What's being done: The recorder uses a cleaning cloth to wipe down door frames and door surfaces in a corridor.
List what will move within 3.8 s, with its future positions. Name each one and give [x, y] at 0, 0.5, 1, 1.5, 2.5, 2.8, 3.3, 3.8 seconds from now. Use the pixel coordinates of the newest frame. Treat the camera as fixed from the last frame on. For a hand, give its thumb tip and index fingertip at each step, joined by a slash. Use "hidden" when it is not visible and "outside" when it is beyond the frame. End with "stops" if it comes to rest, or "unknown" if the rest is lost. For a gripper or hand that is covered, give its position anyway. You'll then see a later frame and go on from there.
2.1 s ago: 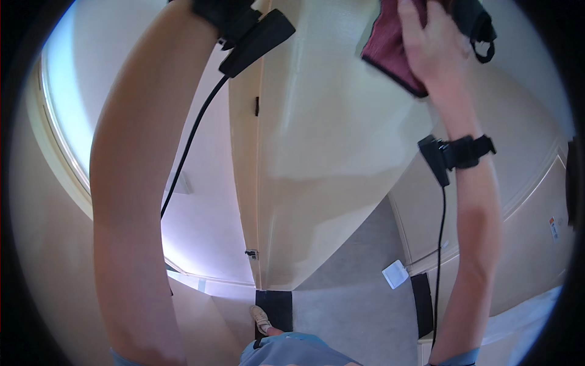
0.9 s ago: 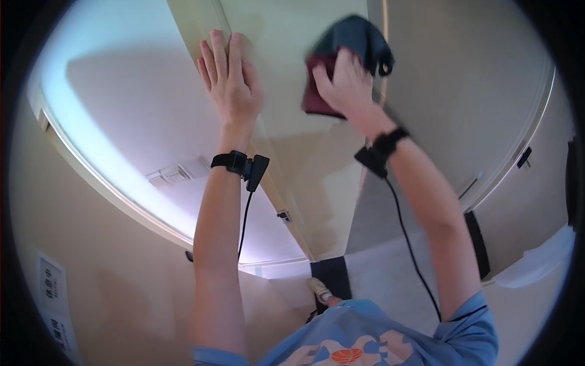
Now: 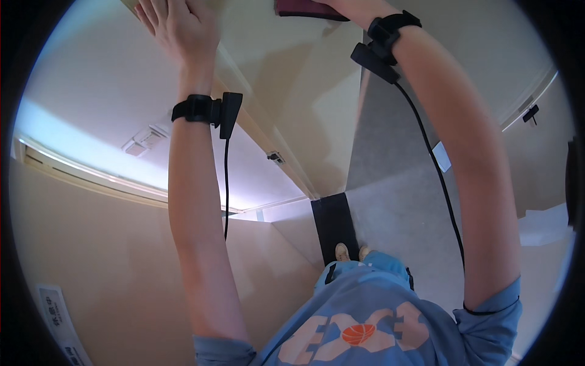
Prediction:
maroon and dark gray cleaning cloth: [303, 8] [302, 6] outside outside outside outside hidden outside
right hand: outside outside outside outside [315, 12]/outside outside unknown

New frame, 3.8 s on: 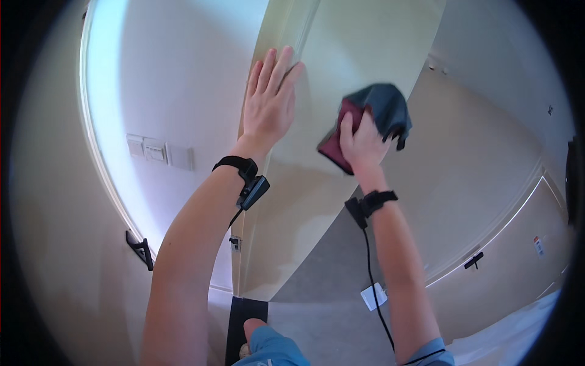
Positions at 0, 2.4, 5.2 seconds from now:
maroon and dark gray cleaning cloth: [367, 117] [278, 219] [337, 164]
right hand: [349, 115]/[371, 102] [274, 233]/[272, 218] [318, 165]/[338, 144]

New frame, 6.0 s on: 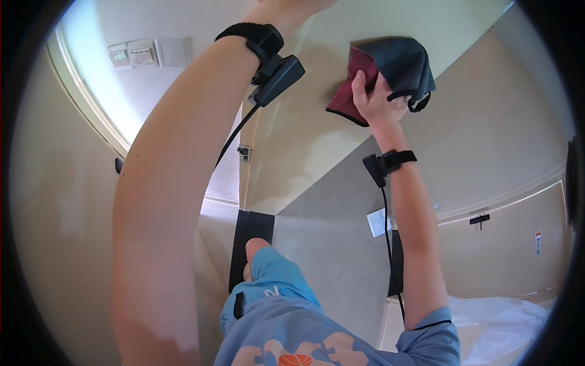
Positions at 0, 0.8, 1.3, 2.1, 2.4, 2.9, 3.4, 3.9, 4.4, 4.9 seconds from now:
maroon and dark gray cleaning cloth: [382, 73] [376, 79] [368, 87] outside [361, 5] [330, 224] [340, 315] [333, 323] [364, 322] [325, 332]
left hand: outside outside outside outside outside outside outside [414, 36]/[427, 16] [406, 190]/[406, 185] [364, 219]/[361, 219]
right hand: [355, 73]/[382, 52] [350, 82]/[367, 65] [346, 92]/[355, 76] outside [328, 15]/outside [330, 231]/[327, 226] [338, 316]/[337, 311] [328, 328]/[328, 325] [364, 325]/[360, 324] [326, 326]/[323, 329]

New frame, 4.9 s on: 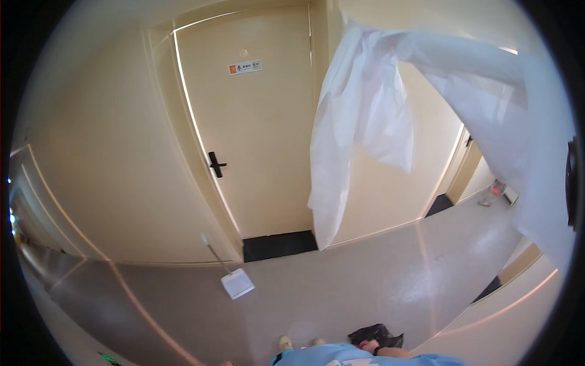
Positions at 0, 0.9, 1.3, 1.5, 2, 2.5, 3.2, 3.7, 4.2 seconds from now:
maroon and dark gray cleaning cloth: [365, 345] [341, 308] [331, 291] [318, 268] [305, 184] [321, 55] [284, 14] [299, 16] [286, 18]
cream door numbered 12: [260, 142] [260, 142] [260, 142] [260, 142] [260, 142] [260, 101] [259, 105] stops
left hand: [230, 349]/[230, 348] [249, 358]/[250, 357] [236, 300]/[238, 302] [226, 255]/[228, 255] [210, 104]/[198, 97] [211, 101]/[196, 94] [184, 91]/[194, 98] [186, 92]/[196, 98] [182, 93]/[191, 101]
right hand: [357, 348]/[361, 347] [353, 342]/[356, 344] [336, 291]/[335, 293] [322, 269]/[322, 268] [313, 177]/[313, 175] [327, 51]/[330, 48] [279, 20]/[279, 5] [297, 11]/[298, 1] [282, 20]/[282, 8]

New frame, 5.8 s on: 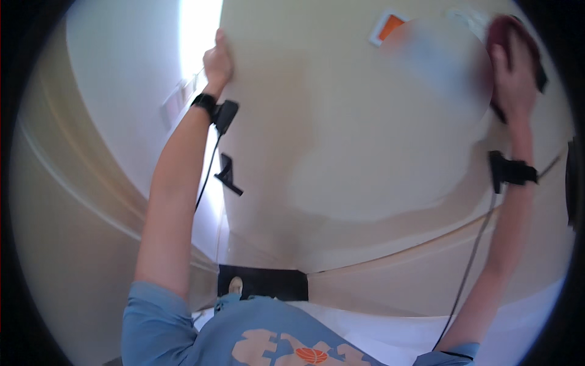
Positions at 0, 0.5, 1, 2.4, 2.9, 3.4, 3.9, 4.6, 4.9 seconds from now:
maroon and dark gray cleaning cloth: [512, 59] [499, 19] outside [446, 128] [434, 107] [431, 110] [430, 119] [453, 128] [502, 82]
cream door numbered 12: [352, 151] [343, 138] [338, 126] [345, 133] [344, 133] [350, 133] [353, 130] [342, 127] [348, 121]
left hand: [211, 32]/[219, 59] [219, 30]/[226, 61] [214, 40]/[224, 48] [204, 32]/[220, 48] [208, 33]/[224, 50] [210, 32]/[225, 49] [207, 27]/[223, 45] [202, 30]/[217, 44] [207, 31]/[222, 46]

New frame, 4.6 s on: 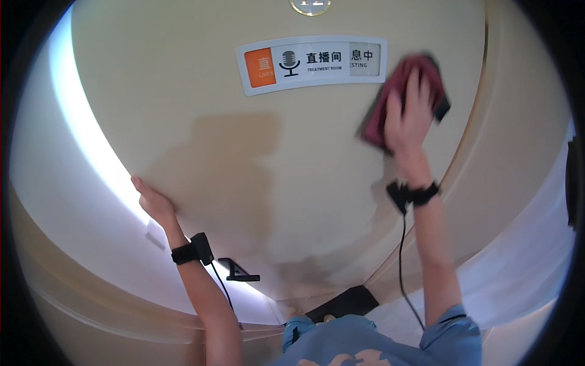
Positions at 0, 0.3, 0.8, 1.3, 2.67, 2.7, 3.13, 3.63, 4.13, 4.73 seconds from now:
maroon and dark gray cleaning cloth: [406, 101] [419, 17] [360, 27] [315, 69] [324, 77] [323, 75] [322, 81] [309, 66] [311, 82] [367, 86]
cream door numbered 12: [311, 174] [313, 166] [311, 162] [314, 165] [319, 165] [319, 165] [317, 160] stops
right hand: [393, 93]/[413, 68] outside [334, 29]/outside [289, 91]/[279, 65] [290, 100]/[288, 74] [288, 98]/[285, 71] [293, 97]/[289, 73] [277, 85]/[274, 53] [282, 99]/[278, 77] [348, 90]/[360, 60]

